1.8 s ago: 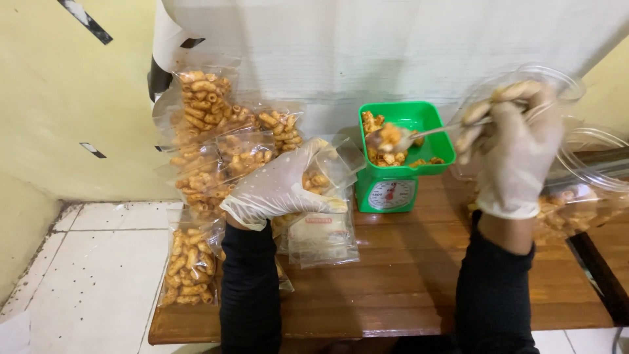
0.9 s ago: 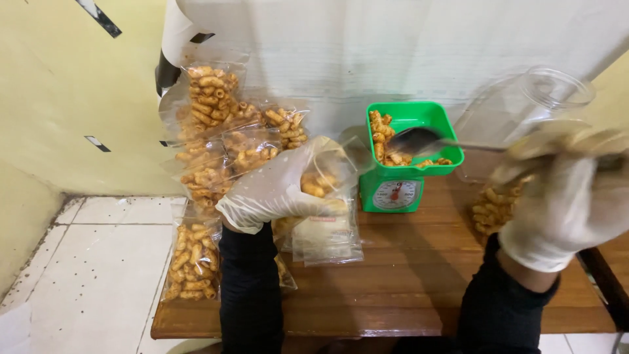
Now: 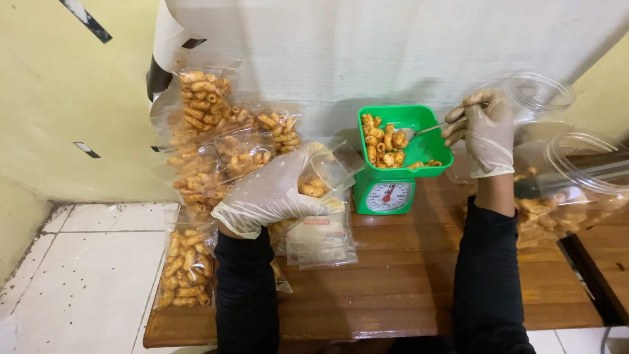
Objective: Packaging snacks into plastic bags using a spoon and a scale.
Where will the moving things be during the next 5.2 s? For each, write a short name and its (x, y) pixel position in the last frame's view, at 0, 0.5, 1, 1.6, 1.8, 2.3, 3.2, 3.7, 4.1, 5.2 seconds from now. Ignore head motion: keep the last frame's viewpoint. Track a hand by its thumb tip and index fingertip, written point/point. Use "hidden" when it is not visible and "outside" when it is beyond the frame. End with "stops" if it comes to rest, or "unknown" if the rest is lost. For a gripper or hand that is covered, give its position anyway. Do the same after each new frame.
metal spoon: (427, 130) (431, 133) (432, 130) (381, 166) (399, 171) (436, 149) (438, 142) (453, 127) (409, 158) (391, 181)
clear plastic bag of snacks: (316, 183) (320, 185) (320, 186) (331, 189) (328, 189) (326, 186) (323, 185) (325, 185) (333, 189) (329, 200)
left hand: (334, 211)/(332, 161) (340, 210)/(328, 172) (335, 213)/(336, 168) (344, 218)/(357, 166) (338, 220)/(351, 176) (340, 219)/(343, 174) (329, 216)/(332, 172) (335, 216)/(336, 171) (346, 223)/(355, 173) (326, 241)/(361, 182)
right hand: (469, 97)/(472, 99) (465, 109)/(468, 101) (477, 112)/(483, 101) (439, 185)/(429, 196) (471, 205)/(467, 218) (549, 141)/(538, 168) (471, 108)/(475, 106) (502, 106)/(507, 98) (460, 128)/(466, 127) (500, 177)/(503, 180)

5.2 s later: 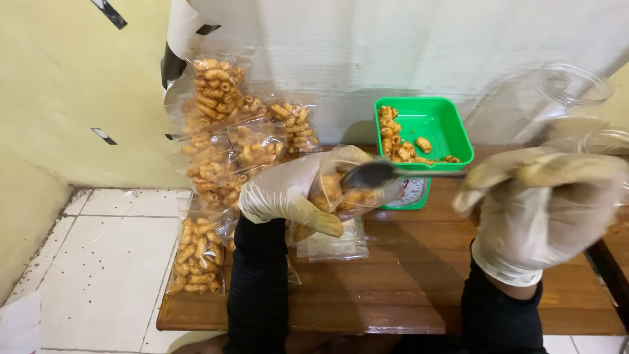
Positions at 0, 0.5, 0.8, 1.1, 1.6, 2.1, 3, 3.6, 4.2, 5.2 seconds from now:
metal spoon: (411, 174) (415, 170) (404, 166) (459, 152) (505, 112) (488, 117) (480, 118) (439, 133) hidden (444, 137)
clear plastic bag of snacks: (344, 192) (340, 190) (339, 189) (341, 183) (342, 158) (327, 156) (311, 154) (341, 166) (372, 177) (395, 221)
left hand: (340, 234)/(377, 174) (342, 230)/(378, 162) (345, 231)/(374, 163) (351, 223)/(369, 151) (360, 181)/(349, 110) (346, 140)/(333, 125) (329, 116)/(310, 115) (347, 132)/(344, 118) (381, 158)/(382, 146) (418, 197)/(415, 188)
right hand: (532, 173)/(534, 176) (523, 158)/(531, 160) (504, 171)/(510, 164) (611, 163)/(588, 148) (601, 97)/(569, 103) (563, 96)/(560, 92) (546, 96)/(550, 89) (481, 122)/(475, 112) (458, 160)/(471, 124) (431, 193)/(437, 192)

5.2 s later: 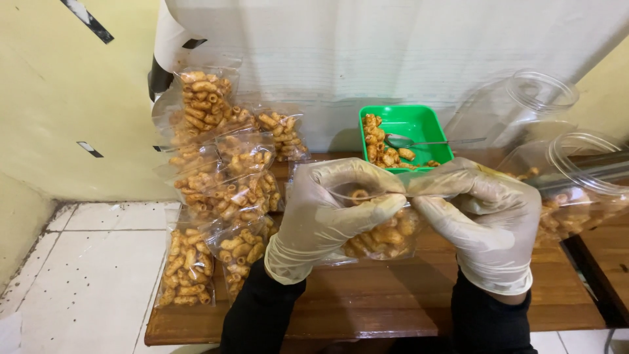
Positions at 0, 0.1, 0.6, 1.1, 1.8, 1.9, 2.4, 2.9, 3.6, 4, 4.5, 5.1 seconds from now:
clear plastic bag of snacks: (380, 224) (381, 225) (374, 227) (376, 227) (385, 229) (384, 223) (372, 237) (374, 233) (368, 219) (366, 220) (372, 203) (342, 205)
left hand: (400, 201)/(398, 192) (400, 200)/(398, 193) (401, 201)/(397, 192) (394, 200)/(402, 184) (389, 190)/(393, 170) (377, 190)/(384, 163) (363, 185)/(362, 185) (389, 191)/(383, 194) (384, 174)/(382, 167) (379, 173)/(382, 163) (365, 161)/(374, 147) (190, 215)/(88, 117)
right hand: (414, 197)/(419, 195) (413, 198)/(421, 196) (417, 198)/(428, 192) (426, 190)/(436, 181) (412, 181)/(419, 178) (418, 179)/(426, 176) (417, 193)/(421, 189) (411, 199)/(417, 191) (399, 176)/(408, 170) (408, 173)/(413, 169) (415, 169)/(422, 158) (399, 163)/(397, 155)

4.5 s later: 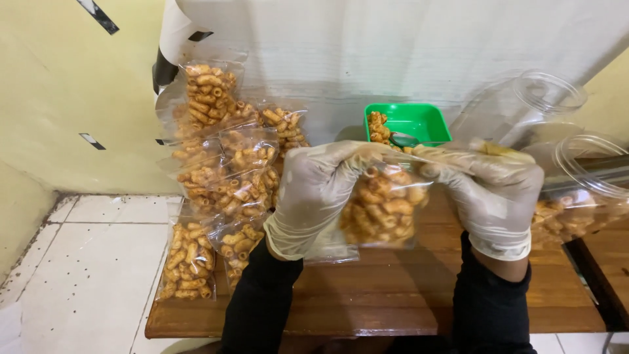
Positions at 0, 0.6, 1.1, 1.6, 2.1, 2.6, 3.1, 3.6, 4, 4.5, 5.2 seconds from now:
clear plastic bag of snacks: (383, 201) (353, 200) (210, 287) (305, 220) (296, 132) (280, 136) stops
empty clear plastic bag: hidden hidden hidden hidden hidden hidden (317, 213) (318, 221) (317, 224) (319, 225) (392, 227)
left hand: (374, 159)/(383, 145) (202, 207)/(98, 106) (263, 285)/(163, 255) (336, 253)/(255, 194) (243, 301)/(203, 272) (213, 300)/(158, 286) (249, 309)/(235, 283) (285, 304)/(285, 275) (307, 266)/(307, 234) (323, 251)/(304, 232) (332, 276)/(324, 238)
right hand: (423, 168)/(430, 157) (407, 161)/(405, 153) (285, 264)/(272, 225) (299, 241)/(306, 208) (294, 146)/(320, 125) (281, 161)/(305, 131) (328, 266)/(319, 228) (332, 255)/(333, 248) (325, 265)/(330, 259) (333, 243)/(342, 236) (429, 235)/(429, 216)

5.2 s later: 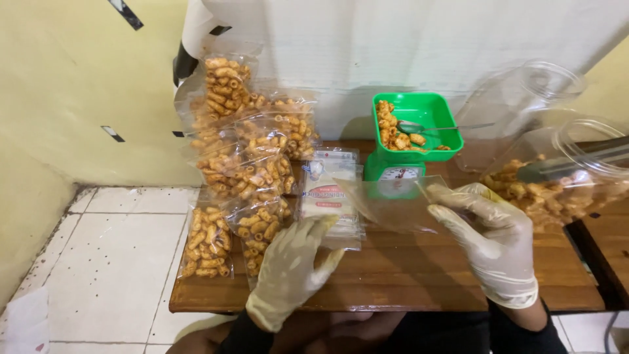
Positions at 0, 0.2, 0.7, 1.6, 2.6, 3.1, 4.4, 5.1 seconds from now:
empty clear plastic bag: (398, 205) (384, 209) (403, 156) (401, 135) (417, 165) (414, 169) (417, 143) (406, 148)
left hand: (342, 251)/(334, 218) (412, 275)/(380, 209) (418, 190)/(421, 93) (400, 165)/(392, 169) (431, 221)/(417, 118) (410, 168)/(411, 115) (416, 197)/(406, 109) (364, 166)/(358, 110)
right hand: (432, 210)/(432, 193) (413, 211)/(417, 203) (429, 167)/(419, 155) (412, 181)/(422, 171) (429, 157)/(431, 150) (428, 151)/(428, 143) (462, 135)/(472, 128) (464, 137)/(469, 135)

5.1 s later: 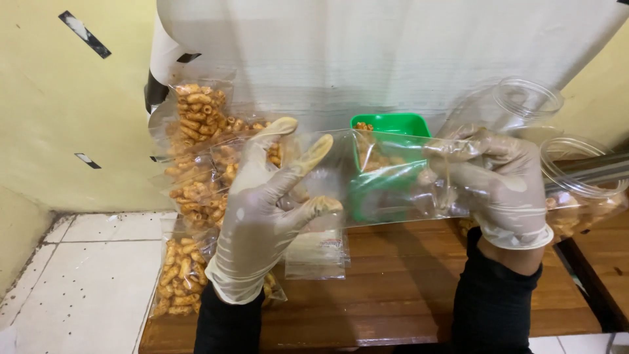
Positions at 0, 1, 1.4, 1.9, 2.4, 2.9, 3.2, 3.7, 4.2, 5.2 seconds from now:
metal spoon: (420, 147) (420, 147) (420, 147) (431, 138) (413, 113) (406, 126) (410, 128) (408, 130) (412, 123) (416, 136)
empty clear plastic bag: (378, 179) (376, 195) (335, 194) (321, 201) (316, 212) (321, 202) (326, 196) stops
left hand: (331, 202)/(322, 143) (412, 231)/(387, 158) (360, 207)/(342, 166) (336, 214)/(327, 179) (329, 228)/(329, 186) (332, 241)/(330, 172) (338, 231)/(332, 170) (346, 221)/(337, 172) (338, 221)/(329, 174) (343, 222)/(329, 175)
right hand: (438, 166)/(443, 165) (390, 182)/(393, 184) (474, 146)/(485, 127) (453, 127)/(453, 123) (441, 105)/(435, 106) (436, 105)/(430, 110) (443, 101)/(433, 110) (437, 103)/(427, 111) (445, 101)/(438, 105) (449, 107)/(440, 115)

